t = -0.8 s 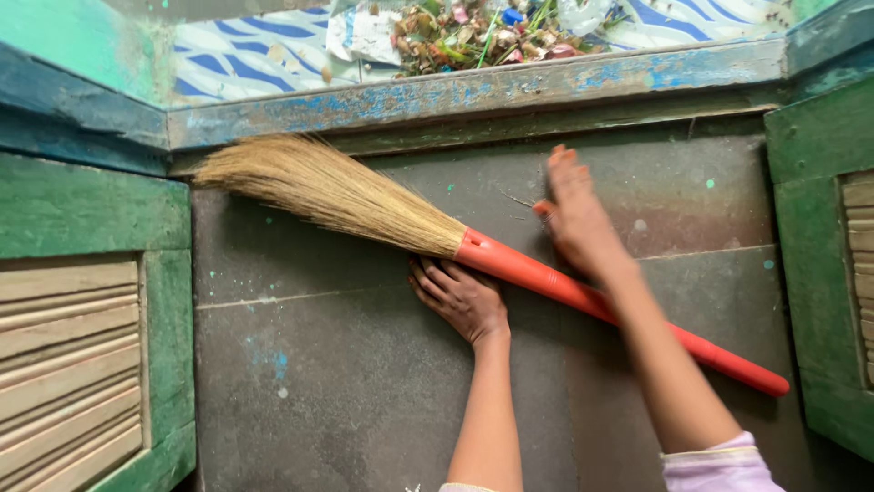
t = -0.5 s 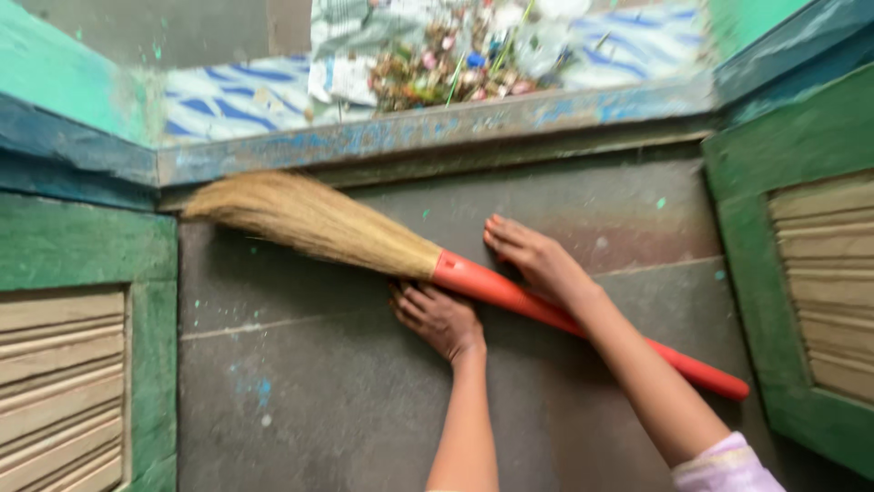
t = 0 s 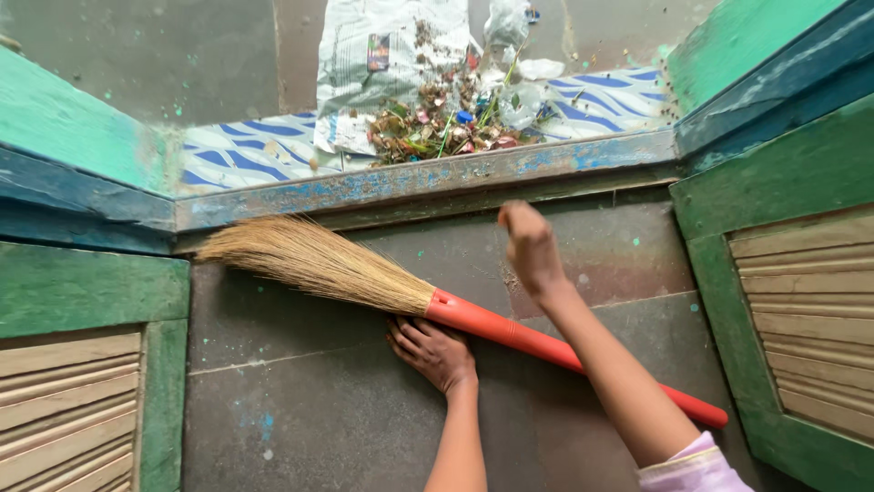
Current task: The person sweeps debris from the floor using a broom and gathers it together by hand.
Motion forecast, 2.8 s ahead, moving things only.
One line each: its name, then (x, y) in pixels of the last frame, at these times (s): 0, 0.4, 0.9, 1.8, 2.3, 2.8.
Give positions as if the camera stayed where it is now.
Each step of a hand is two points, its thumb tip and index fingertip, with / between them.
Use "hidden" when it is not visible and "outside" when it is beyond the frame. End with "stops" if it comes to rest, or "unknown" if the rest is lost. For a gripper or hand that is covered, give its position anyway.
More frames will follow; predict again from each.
left hand: (436, 321)/(404, 311) (433, 314)/(404, 300) (431, 231)/(516, 213) (535, 201)/(581, 192) (513, 236)/(499, 211) (495, 247)/(566, 164)
right hand: (513, 224)/(505, 223) (538, 236)/(508, 206) (501, 280)/(498, 224) (605, 213)/(562, 180) (826, 241)/(622, 124) (598, 221)/(604, 186)

